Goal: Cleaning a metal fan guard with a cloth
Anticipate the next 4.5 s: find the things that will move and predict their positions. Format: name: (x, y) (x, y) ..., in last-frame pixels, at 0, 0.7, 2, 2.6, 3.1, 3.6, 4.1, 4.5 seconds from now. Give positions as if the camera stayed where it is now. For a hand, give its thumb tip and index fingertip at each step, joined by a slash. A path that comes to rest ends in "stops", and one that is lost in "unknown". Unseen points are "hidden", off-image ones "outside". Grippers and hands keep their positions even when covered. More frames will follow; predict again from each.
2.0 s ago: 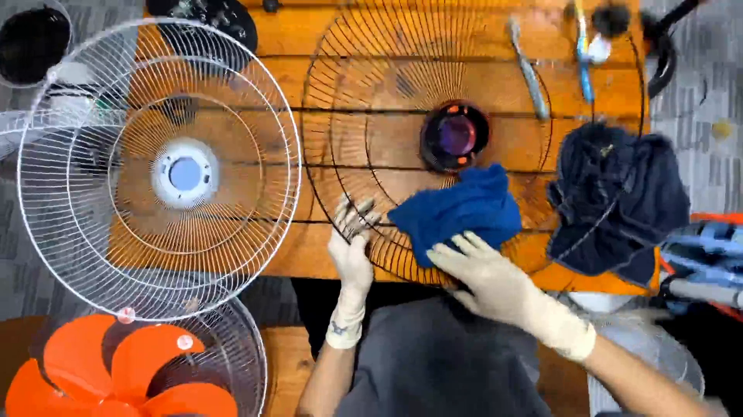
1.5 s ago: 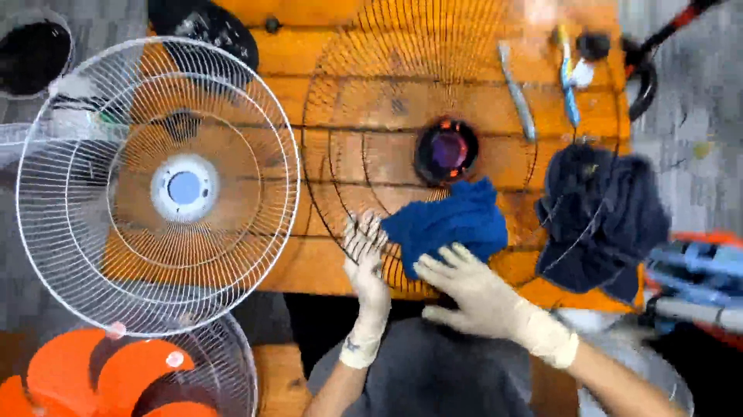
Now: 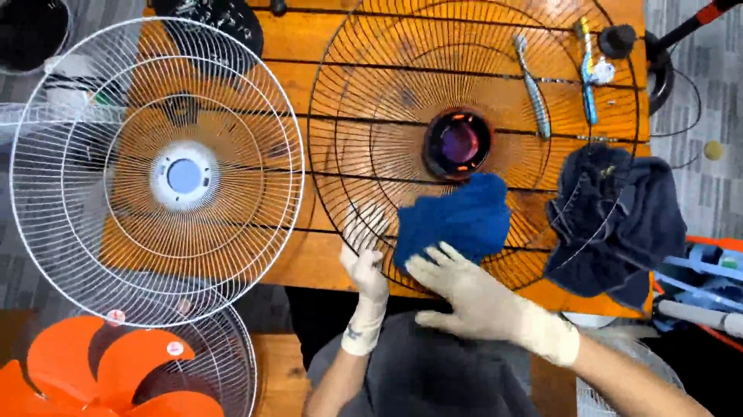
black wire fan guard: (457, 142) (460, 145) (453, 132) (473, 116) (466, 116) (469, 102) (469, 104) (446, 121)
blue cloth: (454, 224) (458, 224) (455, 218) (454, 215) (448, 217) (451, 210) (463, 201) (457, 217)
left hand: (376, 255)/(358, 227) (373, 260)/(350, 237) (383, 262)/(376, 238) (373, 239)/(373, 204) (363, 234)/(363, 211) (349, 228)/(351, 203) (348, 225)/(351, 204) (387, 248)/(354, 192)
right hand: (412, 323)/(405, 268) (426, 320)/(413, 270) (411, 305)/(404, 264) (409, 307)/(400, 252) (396, 310)/(388, 254) (398, 300)/(393, 244) (411, 291)/(410, 229) (422, 281)/(408, 253)

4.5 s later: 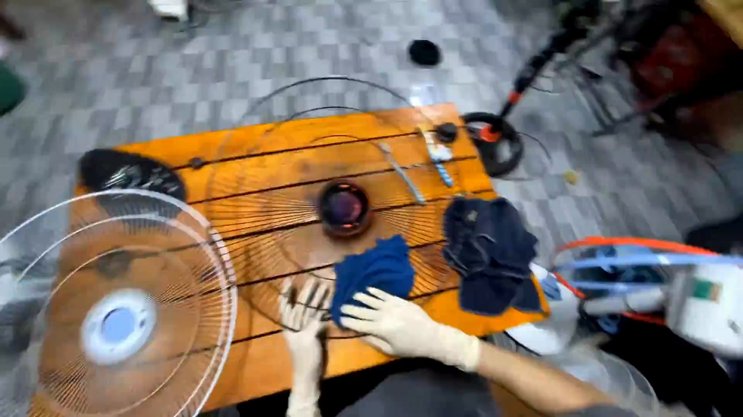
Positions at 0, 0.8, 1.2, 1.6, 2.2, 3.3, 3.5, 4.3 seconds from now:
black wire fan guard: (344, 207) (352, 207) (354, 201) (357, 198) (350, 196) (350, 200) (352, 194) (349, 188)
blue cloth: (373, 276) (372, 271) (368, 269) (375, 272) (371, 268) (375, 264) (374, 270) (373, 259)
left hand: (328, 321)/(288, 282) (321, 318)/(289, 282) (318, 320)/(304, 295) (316, 330)/(309, 307) (316, 321)/(307, 296) (314, 325)/(303, 296) (311, 328)/(305, 306) (309, 321)/(302, 300)
right hand: (362, 339)/(343, 318) (353, 348)/(341, 298) (340, 346)/(329, 293) (354, 355)/(339, 310) (350, 364)/(335, 315) (346, 336)/(340, 291) (348, 350)/(342, 307) (349, 342)/(349, 292)

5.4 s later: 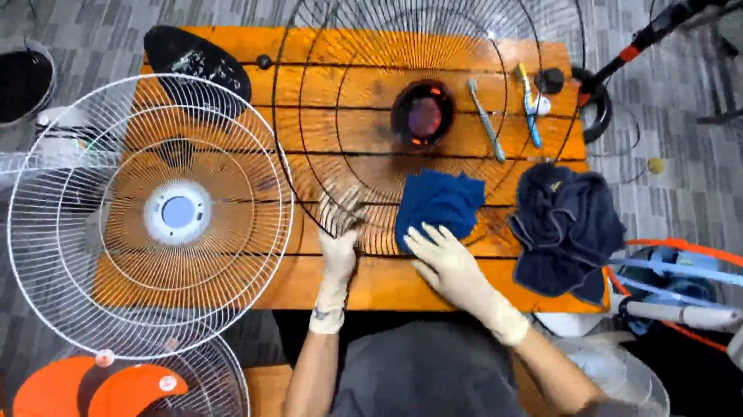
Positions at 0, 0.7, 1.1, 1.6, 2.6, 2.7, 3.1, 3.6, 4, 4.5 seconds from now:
black wire fan guard: (423, 115) (422, 122) (420, 112) (412, 110) (411, 103) (413, 107) (417, 109) (418, 95) (410, 94) (434, 86)
blue cloth: (439, 207) (440, 210) (439, 192) (443, 192) (438, 192) (437, 196) (444, 189) (435, 184) (429, 188) (432, 182)
left hand: (355, 231)/(345, 201) (375, 249)/(363, 224) (368, 246)/(358, 221) (362, 245)/(351, 217) (356, 237)/(347, 209) (357, 240)/(349, 215) (361, 241)/(354, 215) (367, 222)/(351, 198) (348, 208)/(341, 200) (351, 195)/(348, 182)
right hand: (414, 264)/(403, 238) (398, 271)/(408, 233) (387, 259)/(403, 208) (399, 271)/(410, 227) (385, 266)/(398, 227) (383, 262)/(399, 226) (391, 239)/(411, 207) (392, 236)/(396, 203) (392, 260)/(402, 216) (384, 228)/(396, 194)

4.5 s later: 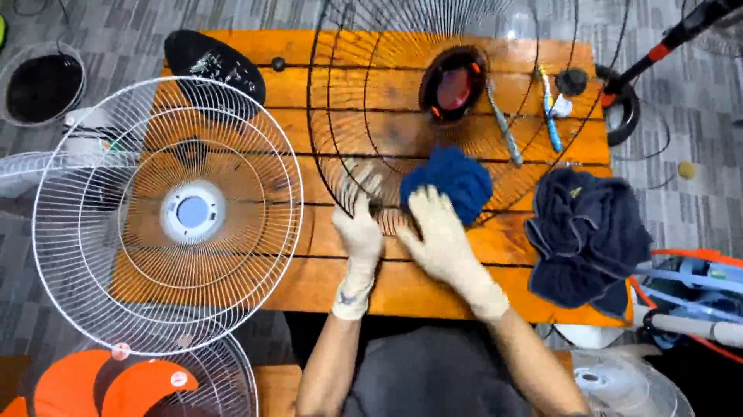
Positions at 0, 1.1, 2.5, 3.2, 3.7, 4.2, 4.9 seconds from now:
black wire fan guard: (453, 86) (447, 77) (432, 72) (439, 78) (442, 74) (425, 76) (427, 79)
blue cloth: (448, 185) (453, 183) (493, 161) (441, 199) (458, 195) (493, 179) (437, 206)
left hand: (364, 197)/(361, 183) (354, 192)/(345, 174) (344, 184)/(326, 167) (338, 187)/(323, 171) (333, 183)/(319, 166) (318, 184)/(309, 167) (307, 176)/(291, 159)
right hand: (396, 231)/(410, 197) (401, 241)/(417, 211) (443, 211)/(462, 186) (380, 254)/(381, 212) (396, 241)/(409, 206) (442, 205)/(463, 180) (384, 250)/(389, 217)

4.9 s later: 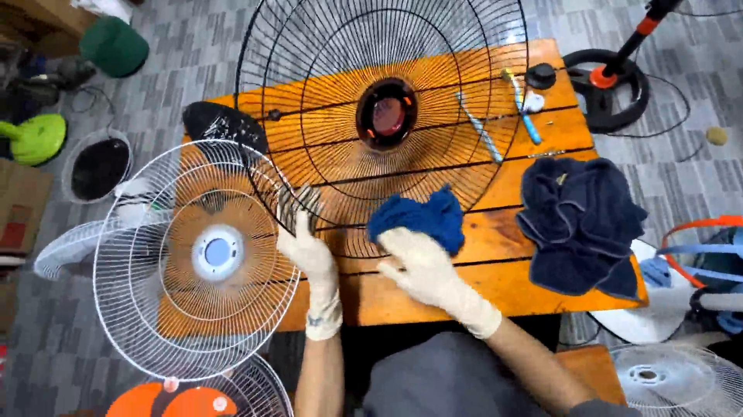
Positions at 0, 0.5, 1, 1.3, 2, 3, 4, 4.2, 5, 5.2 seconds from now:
black wire fan guard: (387, 114) (375, 107) (383, 109) (379, 115) (385, 114) (395, 119) (399, 115) (399, 115) (393, 115) (402, 115)
blue cloth: (419, 220) (406, 214) (412, 218) (422, 220) (418, 162) (434, 168) (434, 176) (425, 173) (412, 185) (412, 180)
left hand: (298, 213)/(284, 201) (291, 205)/(275, 190) (289, 204)/(273, 187) (289, 200)/(274, 181) (283, 203)/(267, 183) (281, 205)/(272, 181) (281, 204)/(276, 182) (280, 205)/(279, 184) (290, 208)/(273, 177) (300, 206)/(286, 177)
right hand: (376, 267)/(378, 237) (349, 267)/(351, 225) (364, 264)/(373, 226) (375, 251)/(388, 216) (373, 178)/(384, 141) (388, 164)/(401, 149) (406, 169)/(404, 165) (393, 166)/(390, 162) (402, 154)/(399, 153) (407, 148)/(406, 150)

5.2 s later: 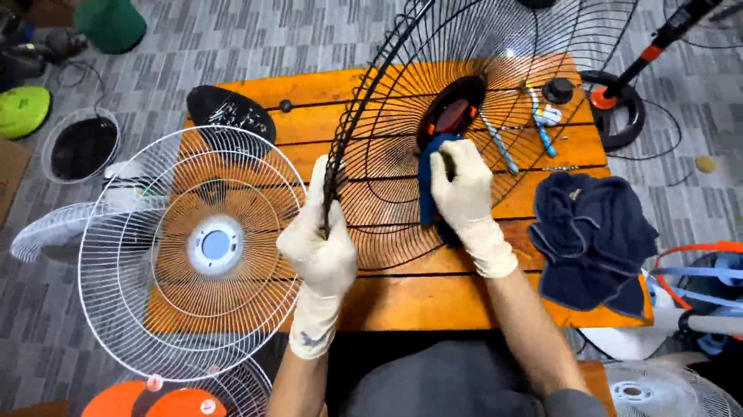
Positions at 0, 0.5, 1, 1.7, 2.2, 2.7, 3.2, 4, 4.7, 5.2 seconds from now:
black wire fan guard: (452, 115) (468, 115) (461, 101) (439, 98) (451, 99) (486, 95) (382, 106) (394, 105) (409, 104) (399, 111)
blue cloth: (439, 184) (502, 186) (439, 199) (418, 205) (427, 206) (443, 206) (416, 220) (399, 227) (432, 198) (432, 196)
left hand: (331, 202)/(322, 170) (329, 185)/(324, 151) (316, 142)/(309, 106) (299, 151)/(295, 111) (311, 141)/(306, 95) (343, 138)/(345, 86) (325, 203)/(275, 186) (289, 217)/(267, 169) (299, 227)/(295, 184) (290, 226)/(275, 179)
right hand: (437, 151)/(436, 153) (535, 164)/(527, 145) (403, 222)/(415, 213) (354, 255)/(357, 214) (367, 256)/(365, 210) (408, 235)/(412, 204) (374, 273)/(365, 242) (353, 265)/(335, 232) (397, 181)/(421, 151) (435, 147)/(437, 141)

